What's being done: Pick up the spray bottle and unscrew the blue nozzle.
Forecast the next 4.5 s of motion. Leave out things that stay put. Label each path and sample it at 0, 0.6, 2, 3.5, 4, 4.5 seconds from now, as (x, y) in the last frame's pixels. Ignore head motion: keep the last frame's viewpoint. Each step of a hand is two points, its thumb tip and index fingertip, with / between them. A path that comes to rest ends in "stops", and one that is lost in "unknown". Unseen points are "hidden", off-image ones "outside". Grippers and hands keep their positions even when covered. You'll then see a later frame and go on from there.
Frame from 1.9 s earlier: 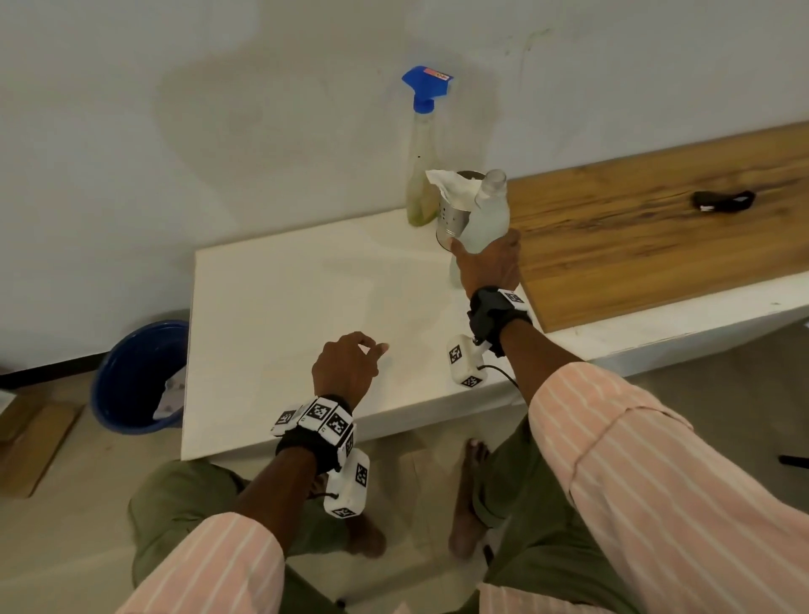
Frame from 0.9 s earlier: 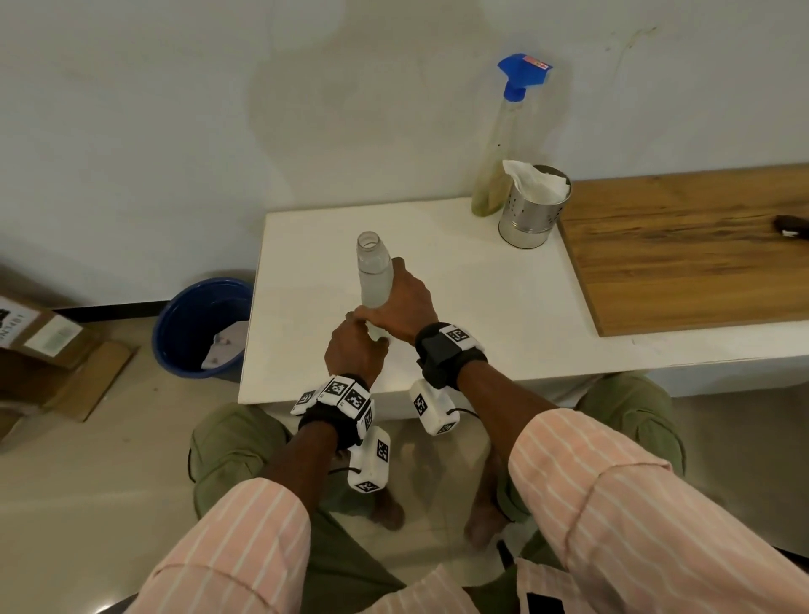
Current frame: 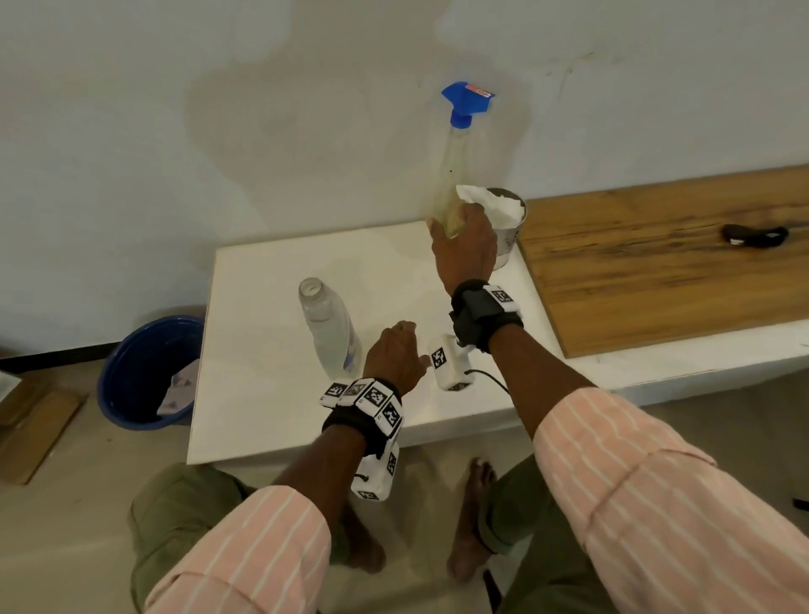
clear yellowish bottle: (451, 180) (453, 148) hidden (430, 359) (434, 367) (439, 375)
blue spray nozzle: (466, 100) (460, 97) (425, 236) (417, 246) (417, 245) (429, 239)
left hand: (424, 355)/(409, 318) (418, 361)/(396, 308) (427, 259)/(411, 253) (437, 258)/(408, 258) (434, 259)/(409, 248) (439, 255)/(417, 248)
right hand: (431, 218)/(459, 213) (430, 138)/(469, 142) (414, 279)/(421, 261) (411, 292)/(416, 270) (415, 289)/(422, 264) (421, 287)/(428, 266)

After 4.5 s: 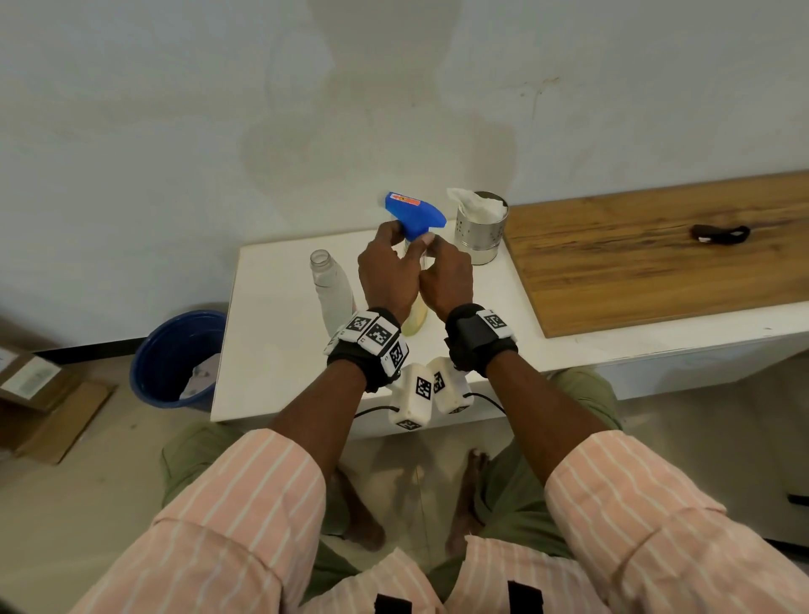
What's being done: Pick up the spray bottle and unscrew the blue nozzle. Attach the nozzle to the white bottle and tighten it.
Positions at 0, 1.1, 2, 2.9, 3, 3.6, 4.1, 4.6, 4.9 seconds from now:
white translucent bottle with label: (334, 297) hidden hidden (332, 301) (332, 302) (346, 317) (344, 315) (348, 320) (350, 319)
clear yellowish bottle: (417, 308) (390, 306) (356, 286) stops
blue spray nozzle: (415, 214) (179, 86) (189, 103) (146, 110) (186, 128) (306, 219) (305, 230) (317, 235) (333, 233)
left hand: (424, 229)/(408, 227) (203, 109)/(204, 106) (207, 125)/(209, 122) (160, 144)/(168, 130) (193, 159)/(202, 146) (308, 233)/(312, 235) (321, 245)/(308, 242) (338, 255)/(317, 251) (343, 255)/(328, 247)
right hand: (411, 261)/(418, 245) (386, 268)/(408, 240) (377, 256)/(398, 220) (313, 277)/(330, 261) (314, 277)/(329, 261) (313, 268)/(324, 256) (325, 264)/(320, 253) (329, 270)/(337, 254) (335, 274)/(337, 261)

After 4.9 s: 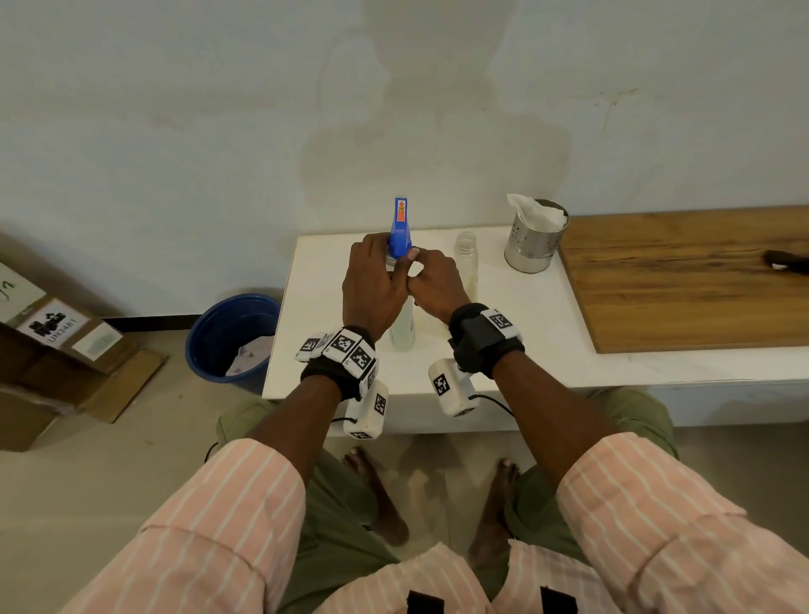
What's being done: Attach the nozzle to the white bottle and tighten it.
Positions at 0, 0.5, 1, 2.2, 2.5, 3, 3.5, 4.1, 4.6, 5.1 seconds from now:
left hand: (409, 251)/(394, 242) (402, 251)/(390, 242) (409, 252)/(387, 240) (399, 273)/(386, 256) (399, 272)/(388, 254) (403, 271)/(389, 250) (405, 279)/(389, 251) (407, 280)/(389, 253) (406, 281)/(390, 257) (405, 281)/(389, 259)
right hand: (398, 269)/(400, 256) (392, 267)/(397, 251) (391, 269)/(399, 250) (379, 249)/(401, 234) (384, 250)/(409, 236) (394, 245)/(423, 265) (393, 263)/(401, 231) (383, 247)/(408, 235) stops

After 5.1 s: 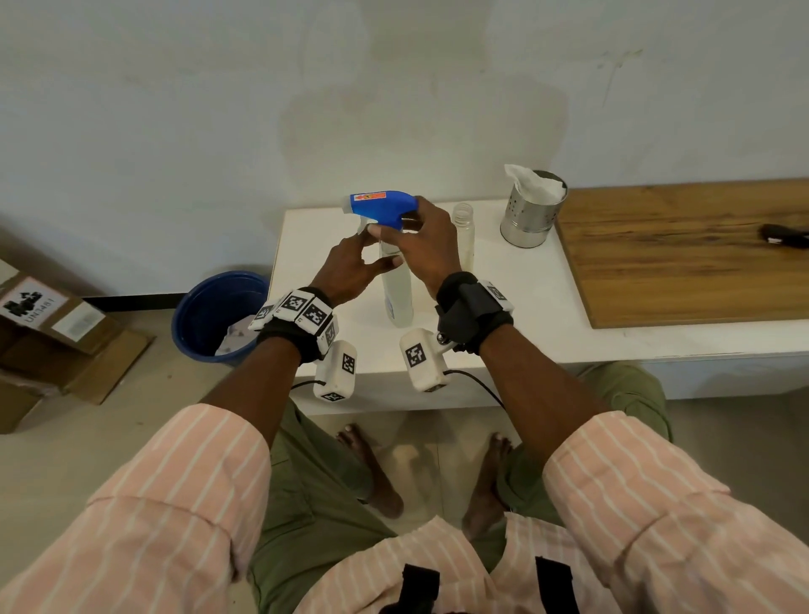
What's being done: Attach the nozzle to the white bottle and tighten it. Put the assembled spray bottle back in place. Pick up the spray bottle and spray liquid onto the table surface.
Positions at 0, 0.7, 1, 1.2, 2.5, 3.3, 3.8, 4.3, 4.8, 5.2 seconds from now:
white translucent bottle with label: (397, 286) (398, 285) (394, 292) (391, 293) (397, 262) stops
clear yellowish bottle: (465, 248) (465, 248) (465, 248) (465, 248) (387, 107) (250, 177) (269, 168) (275, 171) (299, 176) (299, 176)
left hand: (399, 256)/(382, 232) (400, 257)/(383, 231) (392, 258)/(382, 236) (387, 255)/(381, 233) (328, 208)/(322, 225) (275, 232)/(265, 240) (287, 239)/(281, 243) (293, 242)/(286, 246) (323, 259)/(313, 264) (388, 271)/(354, 247)
right hand: (376, 220)/(397, 203) (377, 223)/(398, 204) (373, 220)/(398, 208) (374, 219)/(400, 212) (404, 129)/(395, 90) (284, 164)/(267, 131) (291, 147)/(272, 120) (288, 153)/(274, 104) (249, 129)/(253, 108) (335, 159)/(376, 131)

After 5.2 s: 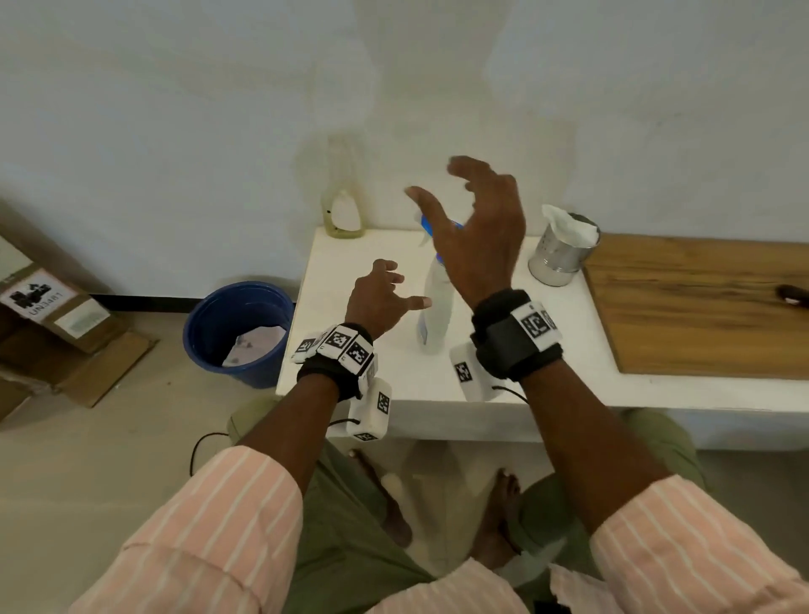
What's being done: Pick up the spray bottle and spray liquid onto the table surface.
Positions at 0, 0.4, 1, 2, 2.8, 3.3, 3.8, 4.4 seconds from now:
white translucent bottle with label: (435, 308) (436, 308) (423, 320) (413, 396) (417, 402) (447, 416) (516, 425) (493, 456)
blue spray nozzle: (429, 227) (446, 238) (414, 242) (383, 278) (392, 280) (444, 288) (553, 304) (498, 322)
left hand: (433, 299)/(396, 271) (465, 312)/(435, 279) (442, 334)/(427, 326) (411, 363)/(399, 343) (409, 363)/(400, 355) (453, 373)/(440, 349) (523, 382)/(517, 381) (487, 401)/(480, 403)
right hand: (416, 188)/(453, 165) (419, 249)/(444, 252) (391, 227)/(393, 260) (349, 266)/(365, 298) (361, 266)/(377, 301) (416, 269)/(420, 302) (533, 275)/(525, 317) (463, 301)/(470, 340)

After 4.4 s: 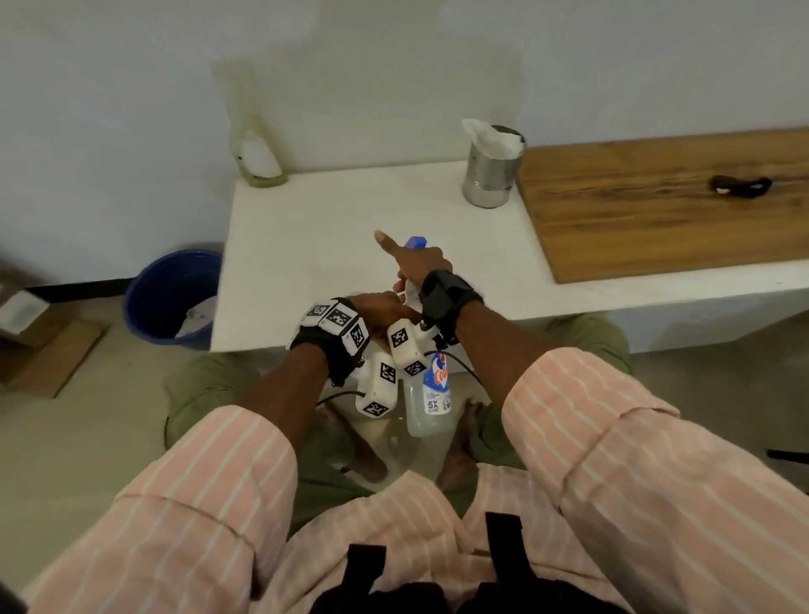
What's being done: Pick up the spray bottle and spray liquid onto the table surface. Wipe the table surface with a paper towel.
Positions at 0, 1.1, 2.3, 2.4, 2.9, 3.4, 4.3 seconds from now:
white translucent bottle with label: (429, 377) (431, 396) (533, 200) (535, 201) (538, 192) (544, 187) (544, 187)
blue spray nozzle: (416, 244) (413, 264) (563, 109) (570, 109) (572, 110) stops
white paper towel: (494, 138) (494, 138) (494, 138) (494, 138) (494, 138) (494, 138) (481, 128)
left hand: (416, 326)/(411, 329) (419, 351)/(413, 352) (544, 218)/(504, 203) (544, 218)/(503, 205) (532, 213)/(509, 206) (481, 206)/(463, 206) (445, 225)/(444, 226)
right hand: (377, 226)/(396, 269) (383, 247)/(401, 286) (527, 150)/(542, 146) (530, 150)/(550, 146) (529, 184)/(558, 174) (488, 173)/(497, 176) (486, 132)/(499, 128)

